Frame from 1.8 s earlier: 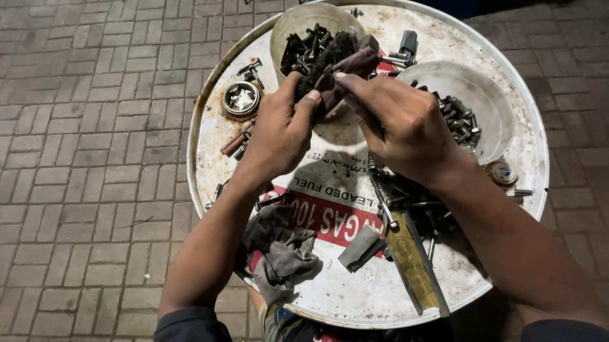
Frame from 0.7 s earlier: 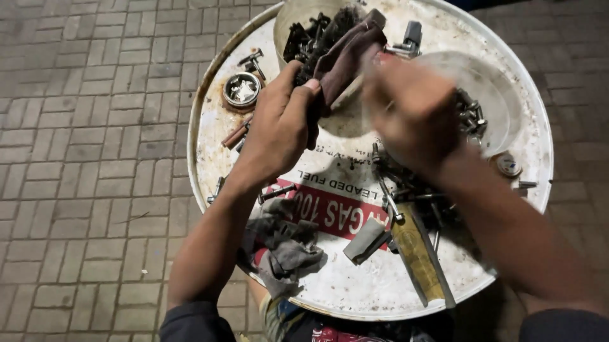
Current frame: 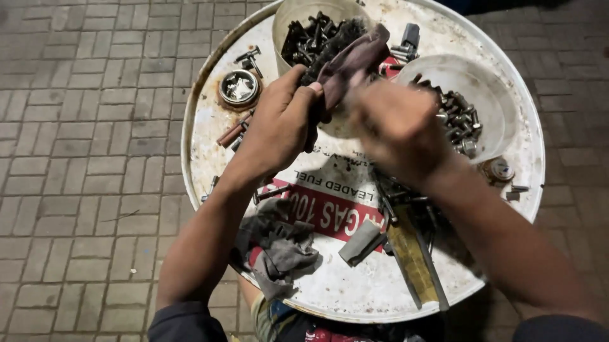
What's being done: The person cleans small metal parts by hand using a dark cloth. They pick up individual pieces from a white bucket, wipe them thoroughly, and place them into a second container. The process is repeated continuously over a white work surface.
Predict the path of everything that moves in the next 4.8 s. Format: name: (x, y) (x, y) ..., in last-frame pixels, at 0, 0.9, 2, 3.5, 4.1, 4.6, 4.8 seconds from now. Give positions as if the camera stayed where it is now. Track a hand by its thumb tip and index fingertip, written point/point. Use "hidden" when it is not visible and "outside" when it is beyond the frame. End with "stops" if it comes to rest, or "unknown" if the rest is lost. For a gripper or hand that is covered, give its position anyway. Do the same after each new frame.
right hand: (355, 98)/(353, 98) (350, 101)/(350, 96) (363, 79)/(366, 86) (372, 77)/(372, 90) (363, 82)/(362, 87) (379, 67)/(377, 73) (382, 66)/(382, 50)

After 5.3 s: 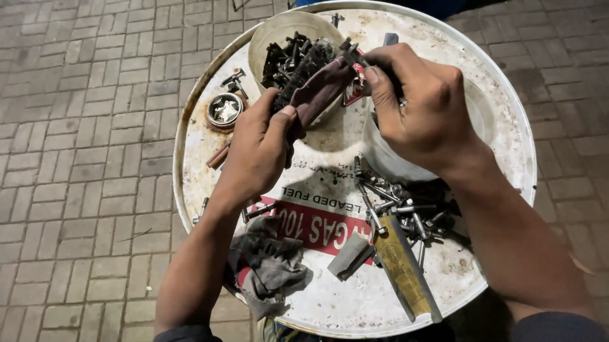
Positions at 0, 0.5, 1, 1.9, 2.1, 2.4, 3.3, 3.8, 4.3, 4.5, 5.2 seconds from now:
small metal bolt: (361, 62) (345, 72) (326, 89) (325, 95) (336, 87) (338, 84) (352, 79) hidden hidden hidden hidden
left hand: (288, 106)/(293, 121) (290, 107)/(295, 122) (291, 109)/(299, 120) (295, 110)/(300, 123) (298, 113)/(305, 125) (300, 113)/(309, 124) (281, 107)/(288, 119) (285, 105)/(290, 120) (288, 110)/(300, 113) (285, 109)/(298, 111) (279, 107)/(295, 105)
right hand: (369, 70)/(367, 61) (360, 86)/(351, 67) (356, 108)/(332, 86) (336, 103)/(337, 93) (343, 92)/(346, 86) (338, 98)/(342, 92) (354, 94)/(352, 101) (328, 118)/(331, 119) (313, 126)/(321, 128) (328, 112)/(336, 122) (329, 121)/(338, 125)

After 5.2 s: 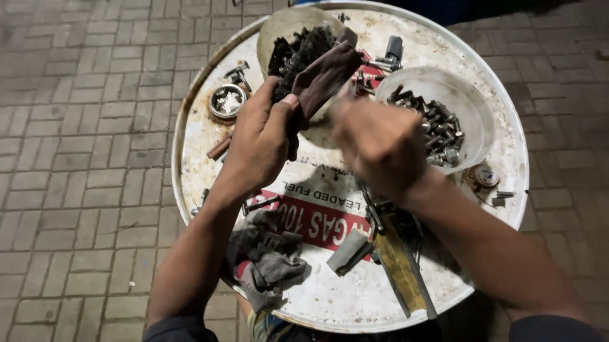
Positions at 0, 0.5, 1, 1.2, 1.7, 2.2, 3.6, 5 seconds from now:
wire brush wrapped in dark maroon cloth: (317, 76) (319, 78) (325, 77) (319, 78) (319, 80) (318, 79) (326, 98) (321, 94)
small metal bolt: hidden (350, 72) (310, 96) (314, 88) (326, 68) (340, 44) (296, 129) (294, 128)
left hand: (291, 99)/(306, 100) (295, 97)/(302, 108) (296, 98)/(303, 111) (292, 99)/(298, 106) (284, 102)/(294, 93) (294, 96)/(305, 100) (293, 105)/(294, 136) (291, 104)/(301, 128)
right hand: (338, 117)/(346, 122) (349, 93)/(348, 89) (321, 123)/(319, 93) (341, 107)/(337, 76) (323, 125)/(320, 90) (339, 110)/(328, 74) (333, 140)/(331, 139) (341, 126)/(322, 110)

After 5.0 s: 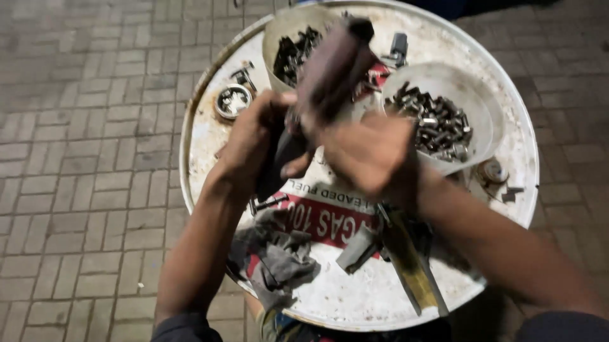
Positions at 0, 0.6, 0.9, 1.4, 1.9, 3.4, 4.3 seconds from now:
wire brush wrapped in dark maroon cloth: (322, 87) (319, 89) (319, 84) (317, 81) (326, 86) (270, 50) (270, 49)
left hand: (293, 98)/(302, 121) (288, 96)/(293, 121) (288, 97)/(291, 122) (289, 94)/(300, 117) (295, 93)/(307, 111) (252, 67)/(263, 69) (252, 68)/(261, 74)
right hand: (342, 119)/(322, 102) (325, 136)/(324, 130) (341, 117)/(341, 136) (322, 127)/(312, 102) (411, 38)/(395, 45) (405, 167)/(395, 144) (367, 139)/(389, 148)

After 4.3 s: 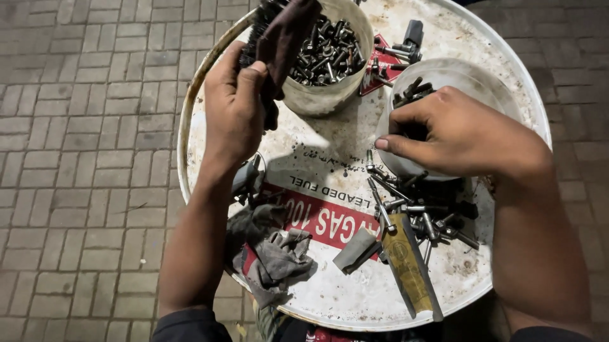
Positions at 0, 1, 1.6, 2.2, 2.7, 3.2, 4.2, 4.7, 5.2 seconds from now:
wire brush wrapped in dark maroon cloth: (278, 44) (259, 23) (264, 23) (258, 22) (258, 29) (291, 93) (342, 112) (345, 117) (303, 180)
long steel bolt: hidden hidden hidden hidden hidden (349, 69) (370, 82) (360, 110) (307, 184)
left hand: (258, 64)/(267, 71) (238, 38)/(243, 44) (241, 36)/(248, 42) (234, 44)/(242, 39) (240, 47)/(247, 59) (280, 73)/(303, 90) (313, 109)/(326, 139) (322, 119)/(347, 124) (293, 162)/(298, 199)
right hand: (378, 144)/(401, 153) (334, 64)/(357, 66) (345, 58)/(358, 69) (333, 31)/(329, 27) (344, 66)/(358, 65) (384, 81)/(376, 78) (383, 115)/(404, 144) (370, 125)/(389, 119) (338, 178)/(347, 177)

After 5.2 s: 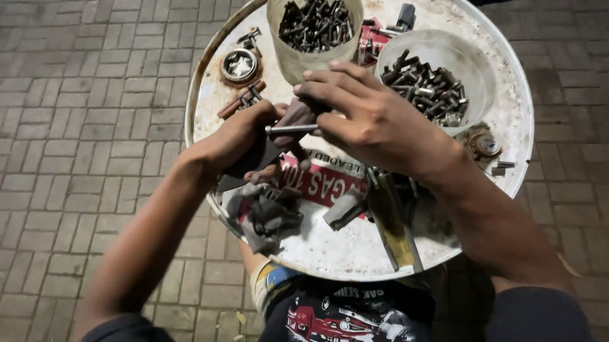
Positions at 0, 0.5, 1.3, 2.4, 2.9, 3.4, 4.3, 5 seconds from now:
wire brush wrapped in dark maroon cloth: (290, 125) (275, 86) (317, 65) (286, 120) (281, 129) (282, 114) stops
long steel bolt: (293, 129) (318, 92) (368, 20) (307, 103) (290, 109) (308, 106) (312, 109) (305, 107)
left hand: (282, 110)/(285, 142) (151, 83)/(236, 66) (334, 99)/(325, 53) (301, 130)/(282, 105) (300, 129)/(282, 107) (299, 120)/(280, 103) (305, 122)/(286, 113) (305, 113)/(290, 111)
right hand: (320, 123)/(329, 124) (340, 102)/(348, 103) (375, 63)/(376, 81) (316, 138)/(302, 114) (313, 133)/(299, 113) (317, 129)/(302, 107) (314, 123)/(299, 102) (323, 126)/(299, 106)

